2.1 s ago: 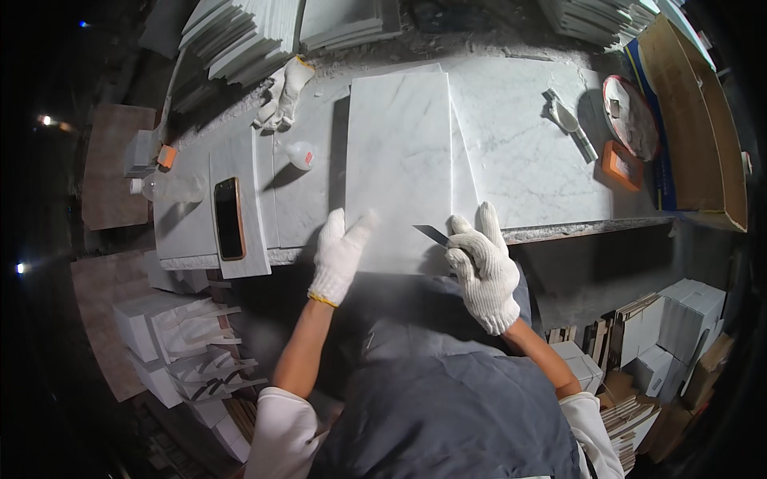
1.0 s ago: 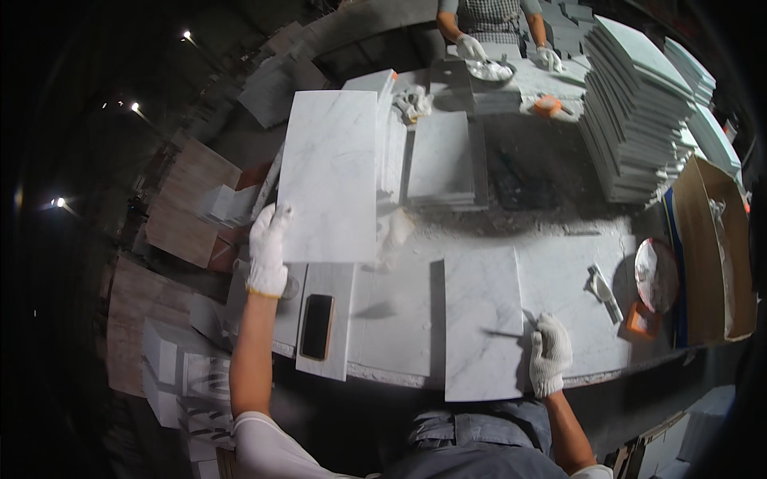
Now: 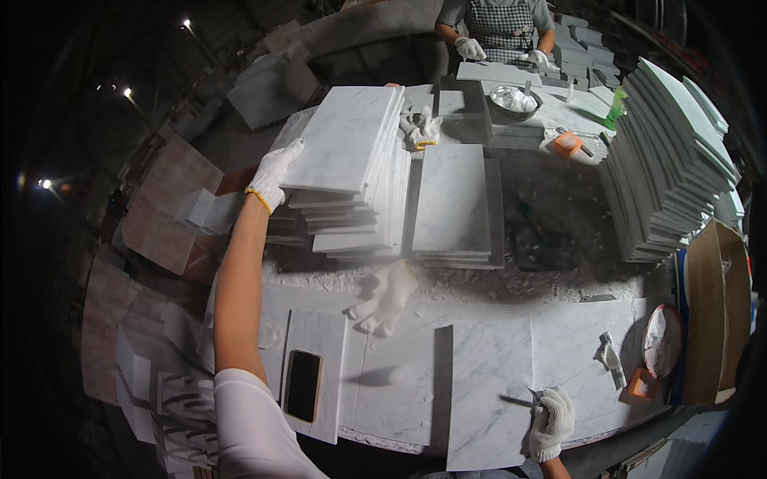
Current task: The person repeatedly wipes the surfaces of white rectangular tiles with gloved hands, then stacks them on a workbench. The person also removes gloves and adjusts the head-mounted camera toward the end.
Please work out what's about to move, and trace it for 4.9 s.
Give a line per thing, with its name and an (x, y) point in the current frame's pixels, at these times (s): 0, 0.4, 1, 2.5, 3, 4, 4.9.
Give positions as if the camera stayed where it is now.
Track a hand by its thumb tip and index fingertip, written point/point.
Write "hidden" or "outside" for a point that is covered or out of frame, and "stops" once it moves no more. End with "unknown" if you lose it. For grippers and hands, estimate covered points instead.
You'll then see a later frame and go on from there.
white marble tile: (342, 135) (342, 138) (350, 137) (347, 141) (344, 141) (525, 213) (519, 209)
left hand: (300, 141)/(305, 151) (304, 146)/(294, 164) (337, 173)/(329, 157) (320, 183)/(295, 175) (316, 180)/(306, 189) (469, 284)/(459, 274) (494, 329)/(491, 308)
right hand: (541, 406)/(544, 401) (541, 407)/(544, 401) (540, 406)/(545, 399) (563, 305)/(560, 284) (360, 186)/(375, 179) (550, 195)/(546, 196) (534, 185)/(534, 194)

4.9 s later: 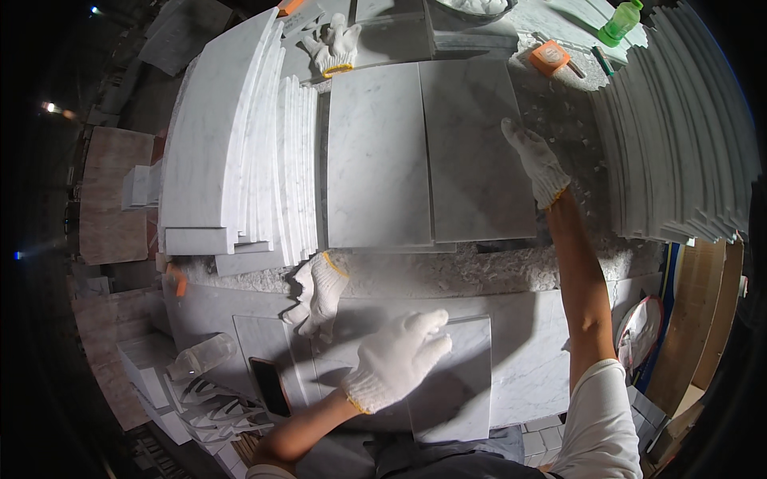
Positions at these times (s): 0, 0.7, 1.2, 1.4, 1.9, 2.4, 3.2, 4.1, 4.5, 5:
white marble tile: (478, 148) (477, 146) (467, 153) (466, 163) (481, 201) (475, 146) (478, 147) (475, 146) (475, 142) (429, 151)
left hand: (442, 345)/(438, 317) (464, 398)/(462, 372) (454, 410)/(459, 397) (458, 419)/(460, 407) (481, 448)/(485, 427) (466, 435)/(463, 410) (466, 425)/(466, 404) (465, 436)/(466, 417) (467, 440)/(466, 419) (470, 455)/(468, 431)
right hand: (502, 120)/(500, 125) (500, 118)/(500, 121) (510, 136)/(489, 133) (500, 143)/(489, 145) (519, 185)/(515, 165) (508, 115)/(508, 127) (515, 114)/(514, 123) (524, 113)/(499, 129) (526, 115)/(503, 129) (512, 137)/(481, 146)

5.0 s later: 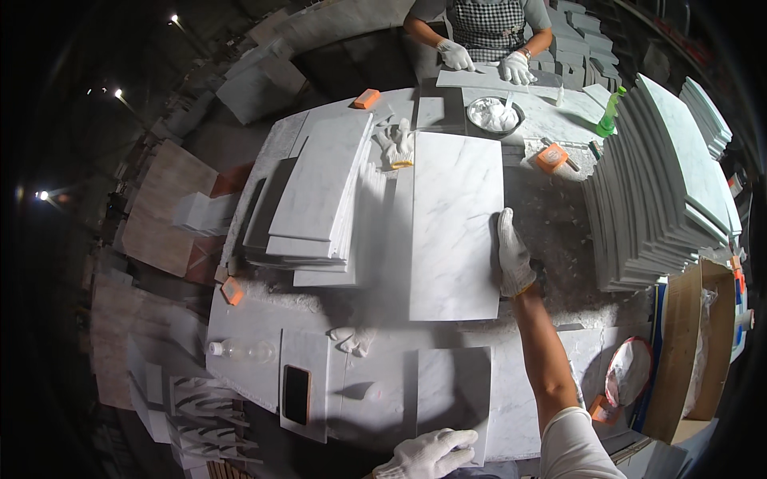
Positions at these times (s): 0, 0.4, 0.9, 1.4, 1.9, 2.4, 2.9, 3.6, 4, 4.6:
white marble tile: (457, 224) (429, 250) (416, 270) (409, 274) (425, 250) (424, 223) stops
left hand: (465, 456)/(466, 434) (471, 346)/(476, 303) (336, 265)/(310, 224) (368, 327)/(369, 319) (385, 308)/(386, 289) (391, 246)/(391, 252) (402, 357)/(392, 321) (479, 460)/(482, 445) (491, 461)/(498, 449) (465, 477)/(471, 466)
right hand: (506, 215)/(490, 223) (493, 240)/(465, 263) (476, 258)/(455, 280) (470, 256)/(454, 260) (461, 265)/(452, 274) (454, 288)/(451, 286) (454, 317)/(454, 302) (470, 405)/(447, 413) (498, 413)/(472, 427) (477, 445)/(456, 438)

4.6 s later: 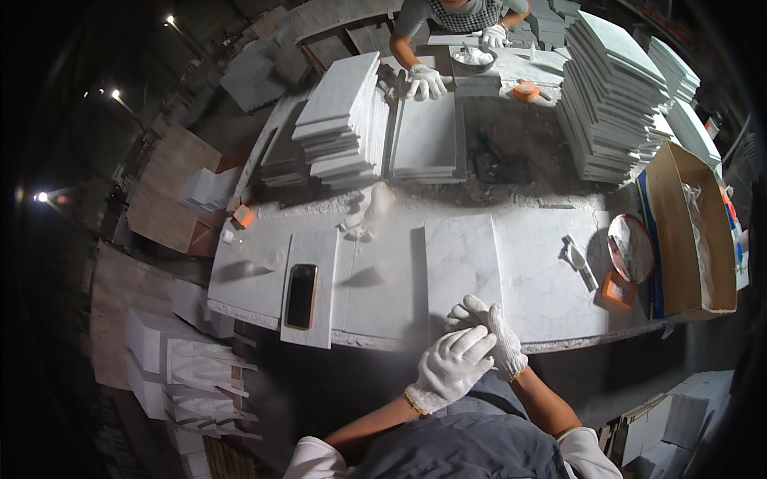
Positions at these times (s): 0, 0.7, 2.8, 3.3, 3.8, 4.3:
left hand: (489, 360)/(493, 337) (490, 371)/(494, 355) (462, 316)/(476, 294) (481, 314)/(484, 297) (482, 327)/(485, 307) (483, 323)/(482, 305)
right hand: (495, 304)/(471, 304) (492, 321)/(473, 320) (455, 247)/(441, 243) (525, 318)/(517, 310) (514, 318)/(516, 301) (504, 324)/(508, 307)

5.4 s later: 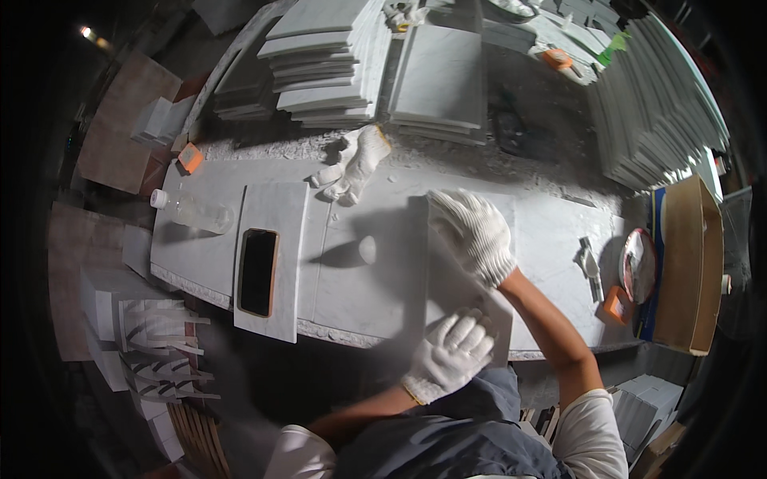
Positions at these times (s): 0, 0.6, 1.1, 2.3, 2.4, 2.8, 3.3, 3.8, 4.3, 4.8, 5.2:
white marble tile with dark veins: (470, 281) (470, 281) (470, 281) (470, 281) (470, 281) (466, 284) (465, 282) (461, 279) (458, 276) (458, 275) (451, 280)
left hand: (477, 354)/(481, 338) (481, 364)/(490, 345) (464, 239)/(486, 211) (393, 358)/(392, 337) (401, 358)/(399, 338) (403, 354)/(401, 336) (422, 345)/(408, 321) (430, 339)/(399, 315) (430, 336)/(407, 319) (426, 336)/(397, 317) (417, 354)/(393, 331)
right hand: (437, 226)/(434, 197) (447, 210)/(444, 188) (531, 363)/(537, 347) (503, 370)/(509, 350) (501, 370)/(508, 348) (496, 371)/(505, 345) (488, 381)/(507, 351) (475, 386)/(489, 358) (464, 319)/(481, 280) (513, 338)/(520, 314) (592, 275)/(606, 264)

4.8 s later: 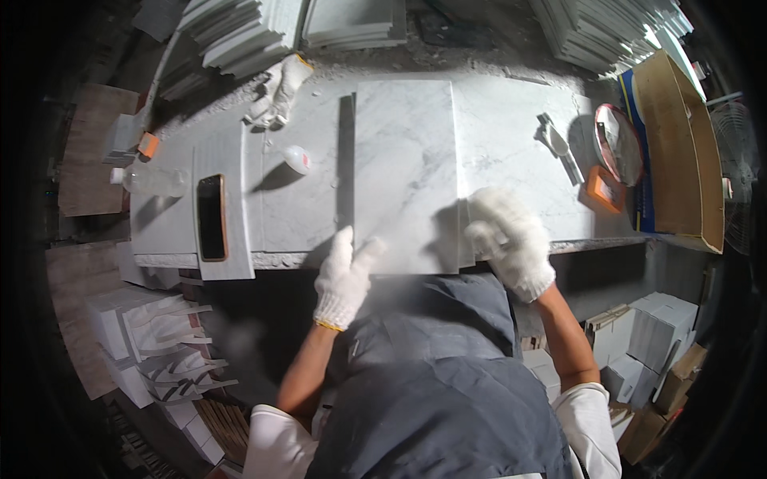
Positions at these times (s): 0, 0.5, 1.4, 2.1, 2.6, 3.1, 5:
small white rag: (555, 140) (549, 135) (441, 153) (439, 163) (424, 113) (433, 126) (420, 98)
left hand: (380, 243)/(352, 233) (380, 269)/(353, 250) (461, 290)/(466, 249) (406, 246)/(421, 224) (404, 245)/(423, 225) (409, 247)/(425, 225) (453, 275)/(463, 244)
right hand: (478, 229)/(479, 198) (563, 154)/(576, 140) (453, 171)/(450, 154) (447, 170)/(439, 147) (434, 141)/(429, 127) (433, 143)/(430, 140) (429, 121)/(429, 117)

